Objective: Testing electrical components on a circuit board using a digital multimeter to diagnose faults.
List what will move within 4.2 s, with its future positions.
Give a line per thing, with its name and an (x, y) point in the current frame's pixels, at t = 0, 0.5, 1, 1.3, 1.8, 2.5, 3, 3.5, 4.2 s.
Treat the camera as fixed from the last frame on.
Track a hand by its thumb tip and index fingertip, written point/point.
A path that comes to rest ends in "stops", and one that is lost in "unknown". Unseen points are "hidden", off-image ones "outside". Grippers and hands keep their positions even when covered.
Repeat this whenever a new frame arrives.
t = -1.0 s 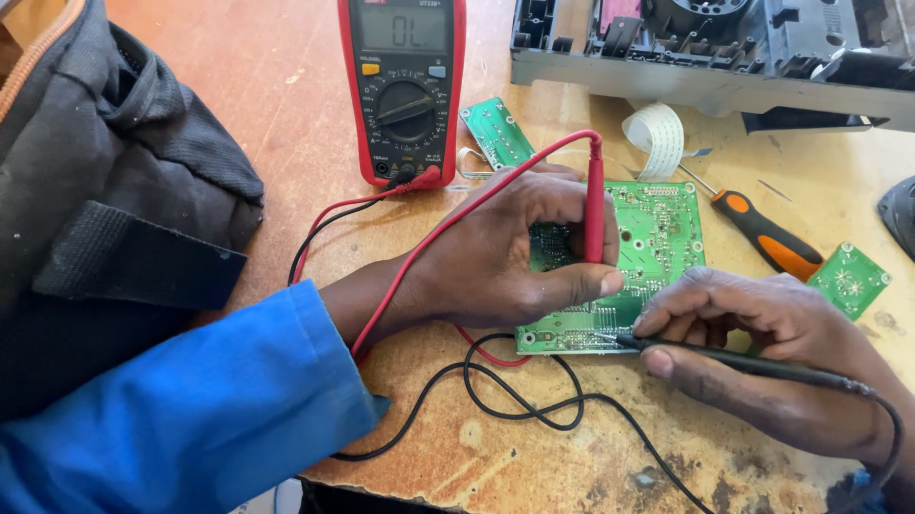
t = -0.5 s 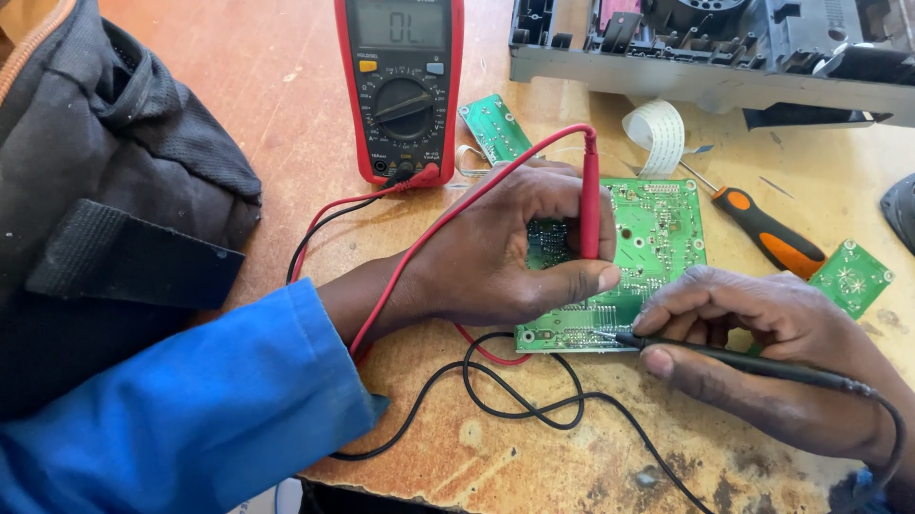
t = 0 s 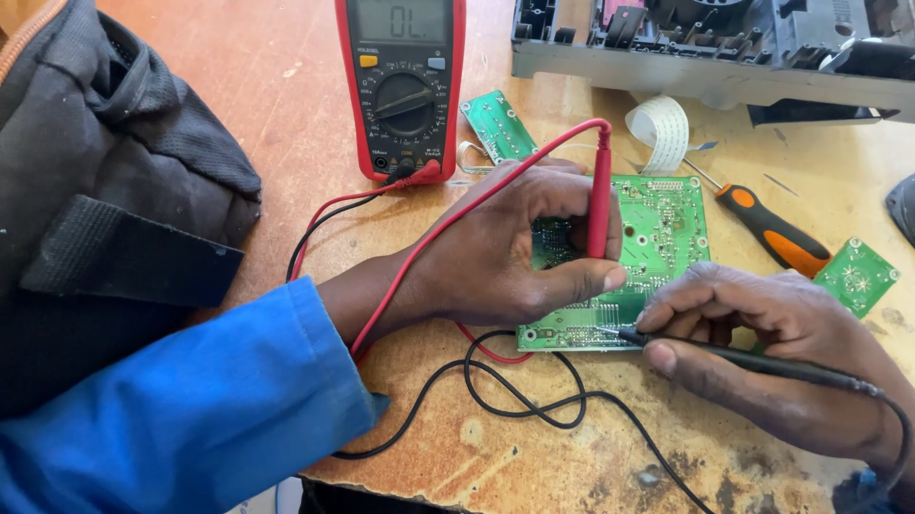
right hand: (650, 352)/(640, 335) (645, 360)/(630, 340) (642, 365)/(632, 344) (641, 361)/(627, 342) (642, 361)/(627, 342) (656, 363)/(637, 336) (649, 365)/(644, 328) (639, 364)/(645, 345) (635, 364)/(640, 350)

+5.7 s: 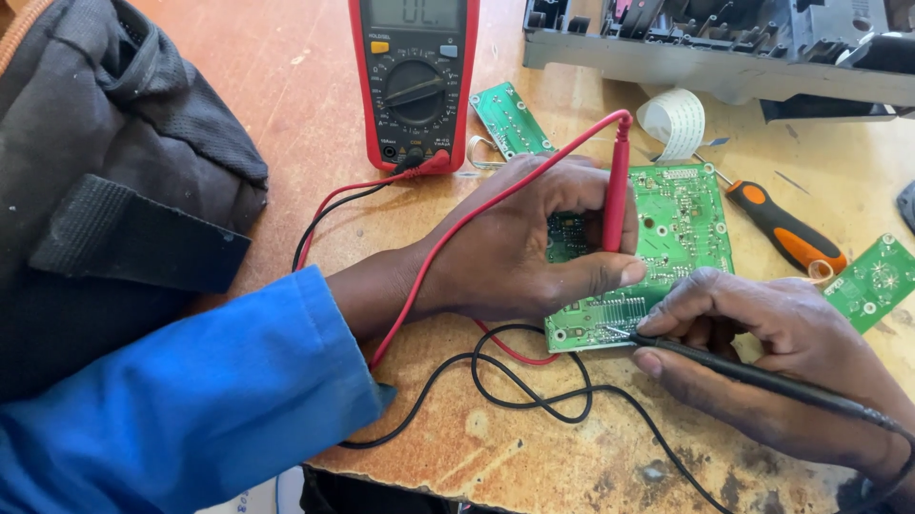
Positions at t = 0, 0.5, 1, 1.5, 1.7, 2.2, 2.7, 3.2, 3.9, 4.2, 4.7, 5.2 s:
red multimeter probe: (616, 193) (611, 188) (615, 189) (611, 188) (613, 190) (610, 188) (614, 191) (618, 192) (629, 246) (640, 222) (675, 223) (749, 248)
black multimeter probe: (743, 374) (740, 376) (742, 373) (738, 373) (737, 374) (732, 377) (734, 376) (767, 363) (811, 324) (792, 300) (681, 292) (751, 302)
left hand: (648, 270)/(617, 260) (643, 265)/(613, 260) (643, 265)/(614, 262) (643, 265)/(612, 260) (640, 268)/(614, 260) (638, 265)/(609, 262) (634, 265)/(607, 264) (644, 272)/(614, 262) (660, 329)/(621, 306) (677, 305)/(646, 294) (742, 328)/(704, 332) (820, 291)/(719, 303)
right hand: (641, 362)/(641, 344) (636, 362)/(635, 343) (637, 361)/(633, 340) (637, 364)/(629, 337) (635, 362)/(629, 340) (633, 370)/(625, 343) (633, 369)/(626, 342) (669, 356)/(661, 326) (708, 315)/(715, 288) (703, 307)/(691, 257) (692, 382)/(668, 366) (880, 271)/(860, 295)

